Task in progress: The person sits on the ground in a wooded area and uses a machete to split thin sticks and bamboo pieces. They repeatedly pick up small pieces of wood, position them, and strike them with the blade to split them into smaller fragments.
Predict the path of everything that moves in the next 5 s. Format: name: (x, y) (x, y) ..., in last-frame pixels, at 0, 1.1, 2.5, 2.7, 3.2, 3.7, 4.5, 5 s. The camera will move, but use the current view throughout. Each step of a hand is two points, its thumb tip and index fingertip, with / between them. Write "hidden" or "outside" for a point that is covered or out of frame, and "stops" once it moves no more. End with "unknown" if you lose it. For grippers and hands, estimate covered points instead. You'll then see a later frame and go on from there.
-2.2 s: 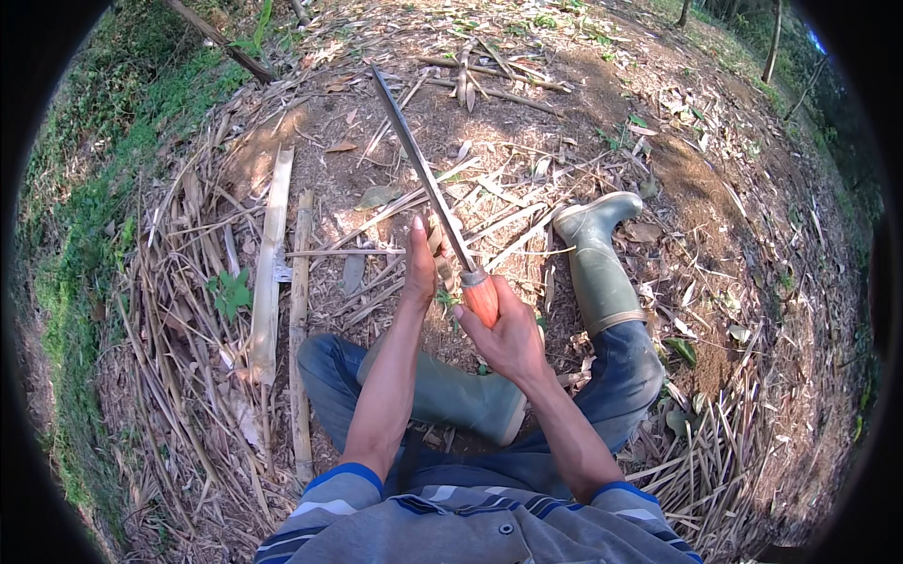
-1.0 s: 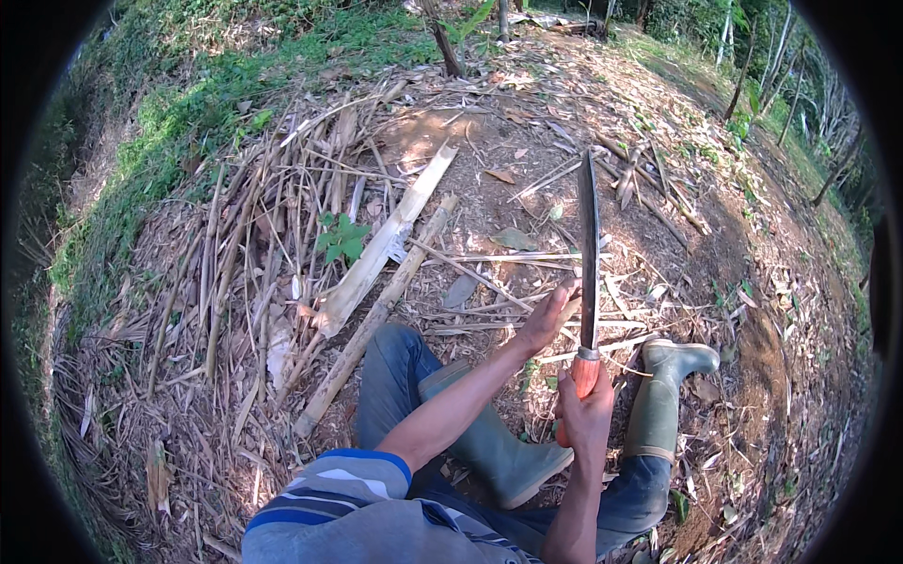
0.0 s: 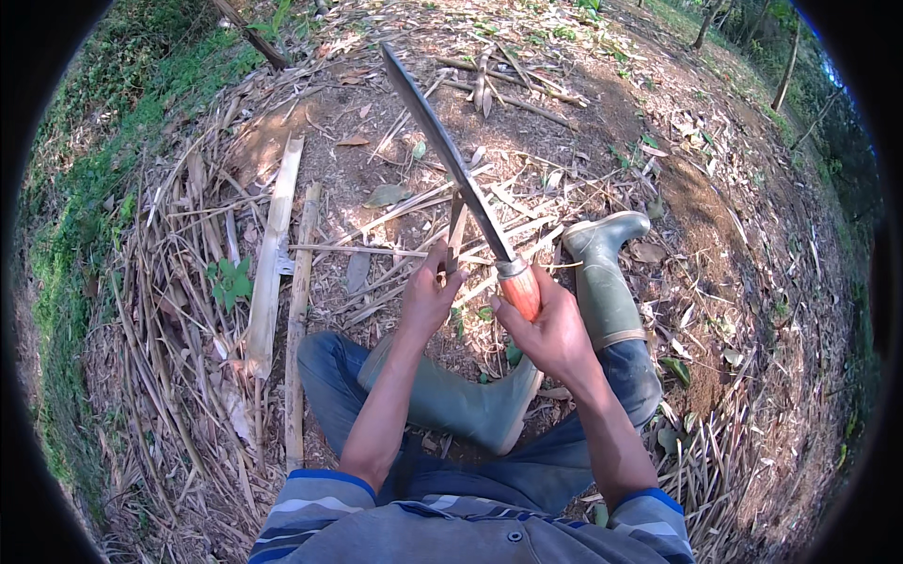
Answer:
machete with orange handle: (470, 193) (497, 250) (470, 257) (451, 299) (456, 292) (463, 322) (447, 251) (419, 241)
short wide bamboo piece: (456, 233) (465, 263) (441, 232) (424, 269) (431, 244) (402, 245) (400, 249) (407, 256)
left hand: (463, 281)/(442, 255) (431, 181)/(417, 154) (396, 192)/(395, 209) (392, 240)/(392, 244) (455, 237)/(452, 223) (413, 229)/(417, 224) (405, 256)/(398, 244) (411, 267)/(403, 257)
right hand: (498, 305)/(511, 291) (529, 313)/(539, 303) (513, 303)/(510, 288) (484, 332)/(483, 314) (482, 330)/(484, 319) (484, 369)/(489, 366) (464, 330)/(466, 332) (439, 319)/(447, 317)

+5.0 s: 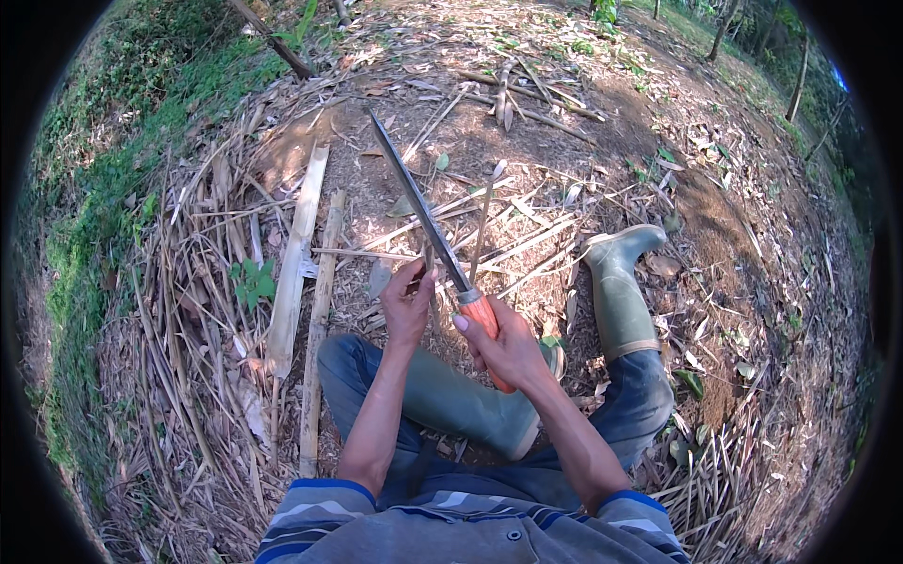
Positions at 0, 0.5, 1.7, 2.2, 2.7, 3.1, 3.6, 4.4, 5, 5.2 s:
short wide bamboo piece: (429, 262) (430, 263) (437, 263) (437, 262) (436, 266) (445, 273) (440, 275) (441, 275) (434, 275) (434, 275)
left hand: (433, 273)/(425, 263) (434, 275)/(426, 261) (438, 275)/(433, 260) (439, 274)/(433, 260) (436, 273)/(431, 260) (447, 303)/(433, 281) (453, 319)/(427, 293) (442, 308)/(436, 298) stops

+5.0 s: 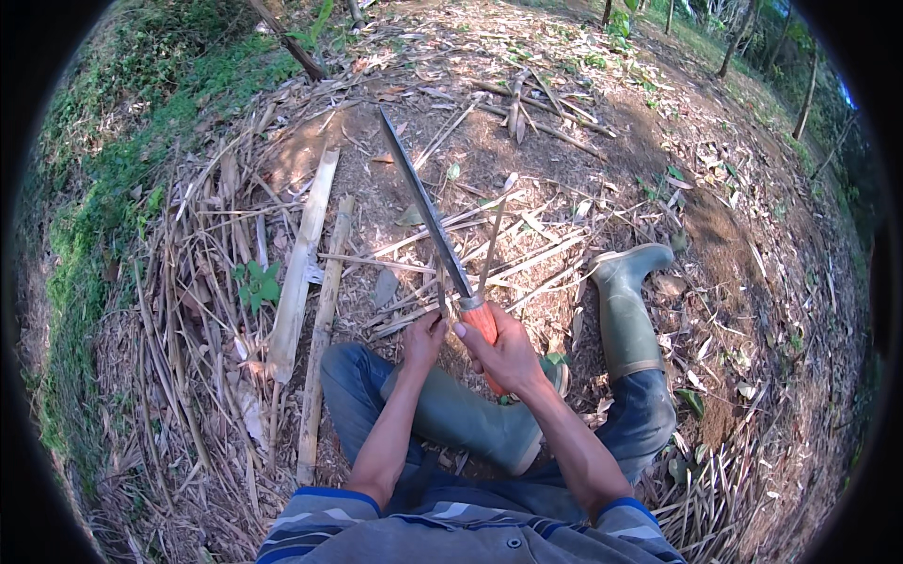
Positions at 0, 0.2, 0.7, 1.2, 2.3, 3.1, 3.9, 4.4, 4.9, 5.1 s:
machete with orange handle: (444, 251) (442, 250) (441, 248) (447, 242) (454, 296) (457, 286) (436, 297) (446, 324) (471, 344) (487, 345)
short wide bamboo piece: (442, 286) (441, 286) (441, 285) (443, 278) (448, 285) (444, 262) (426, 264) (415, 286) (371, 284) (414, 247)
left hand: (444, 321)/(440, 311) (443, 321)/(440, 310) (443, 322)/(439, 310) (447, 315)/(443, 304) (453, 320)/(447, 309) (391, 314)/(366, 294) (368, 308)/(343, 290) (433, 279)/(434, 280) (350, 239)/(366, 243) (437, 226)/(438, 231)
right hand: (460, 329)/(466, 324) (457, 329)/(468, 325) (454, 328)/(466, 323) (461, 325)/(474, 320) (465, 340)/(474, 343) (466, 327)/(480, 333) (449, 341)/(468, 340) (453, 368)/(456, 363) (488, 384)/(496, 370) (496, 389)/(501, 382)

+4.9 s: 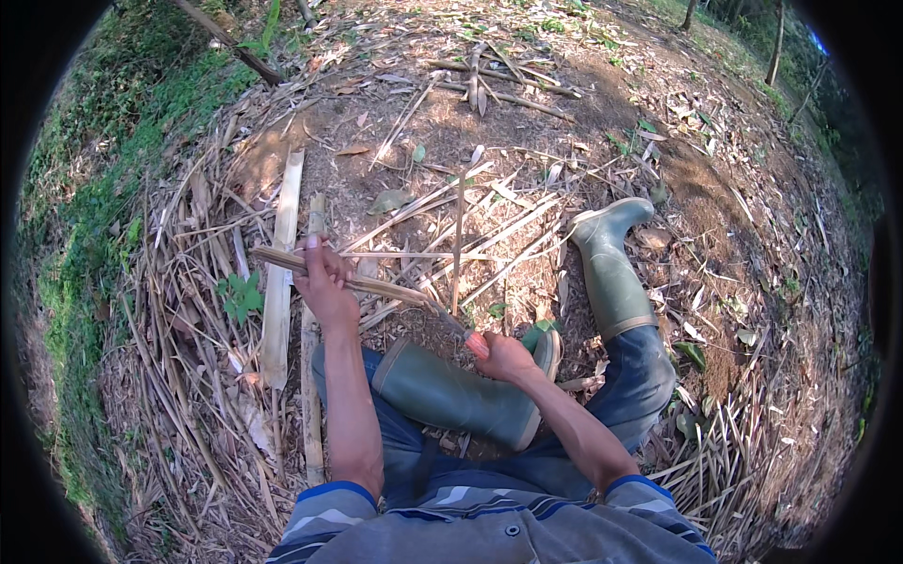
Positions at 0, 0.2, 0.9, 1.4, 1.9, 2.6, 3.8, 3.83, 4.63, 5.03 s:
machete with orange handle: (451, 323) (468, 322) (463, 319) (473, 341) (473, 341) (473, 341) (451, 346) (453, 346) (494, 316) (536, 321)
short wide bamboo piece: (343, 278) (385, 234) (363, 235) (393, 266) (439, 339) (428, 333) (374, 144) stops
narrow split bamboo stick: (459, 243) (459, 243) (410, 239) (417, 253) (440, 307) (432, 330) hidden hidden hidden hidden
left hand: (312, 236)/(329, 237) (398, 209)/(401, 214) (354, 185)/(356, 183) (386, 208)/(392, 198) (412, 281)/(429, 274) (426, 283)/(438, 290) (432, 327)/(413, 317) (433, 326)/(412, 314) (357, 260)/(362, 267) (363, 249)/(366, 250)
right hand: (478, 361)/(484, 346) (486, 365)/(491, 357) (477, 365)/(486, 356) (494, 326)/(502, 311) (480, 358)/(477, 336) (530, 320)/(533, 321) (599, 351)/(605, 346) (604, 349)/(613, 336) (502, 372)/(504, 353) (528, 383)/(530, 366)

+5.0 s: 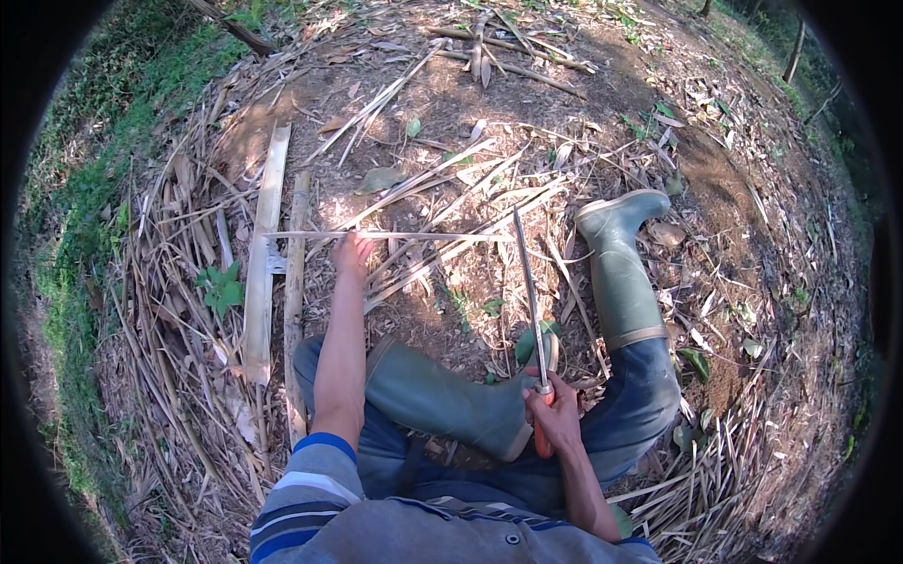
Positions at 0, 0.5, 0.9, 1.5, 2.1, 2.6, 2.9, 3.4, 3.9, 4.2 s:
machete with orange handle: (536, 324) (491, 332) (536, 264) (492, 306) (534, 245) (462, 314) (447, 317) (471, 306) (579, 315) (570, 317)
long thin bamboo strip: (384, 235) (303, 281) (353, 362) (342, 341) (446, 382) (451, 287) (374, 289) (481, 192) (455, 254) (452, 252)
left hand: (350, 232)/(353, 232) (239, 260)/(268, 239) (238, 257)/(306, 240) (248, 202)/(322, 194) (278, 236)/(339, 221) (383, 219)/(407, 224) (350, 218)/(379, 222) (483, 198)/(470, 208) (458, 286)/(457, 267) (435, 277)/(429, 258)
right hand: (523, 394)/(527, 373) (490, 390)/(490, 368) (516, 352)/(520, 323) (478, 364)/(480, 354) (502, 345)/(506, 337) (452, 352)/(458, 353) (440, 352)/(448, 355) (467, 345)/(468, 345) (555, 354)/(556, 354) (547, 359)/(548, 357)

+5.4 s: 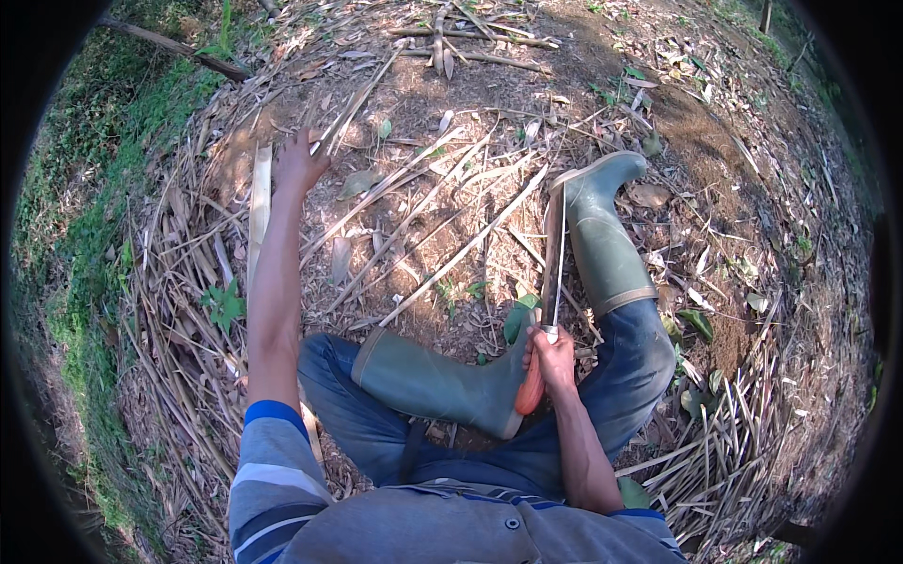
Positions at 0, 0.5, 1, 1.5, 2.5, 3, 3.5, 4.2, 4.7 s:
machete with orange handle: (550, 293) (542, 293) (535, 294) (490, 286) (450, 239) (409, 265) (411, 222) (522, 305) (516, 308)
frayed bamboo strip: (409, 220) (415, 218) (370, 259) (280, 231) (294, 214) (267, 230) (293, 205) (409, 234) (400, 236)
left hand: (332, 160)/(321, 149) (373, 277)/(366, 268) (326, 288)/(346, 269) (215, 251)/(244, 229) (221, 236)/(263, 205) (230, 234)/(278, 209) (255, 215)/(299, 205) (410, 249)/(397, 234) (389, 254)/(378, 240)
right hand: (529, 332)/(531, 334) (526, 333)/(530, 335) (520, 337)/(523, 338) (489, 353)/(492, 344) (452, 310)/(456, 306) (419, 316)/(425, 315) (418, 282)/(424, 277) (514, 348)/(515, 344) (510, 347)/(510, 345)

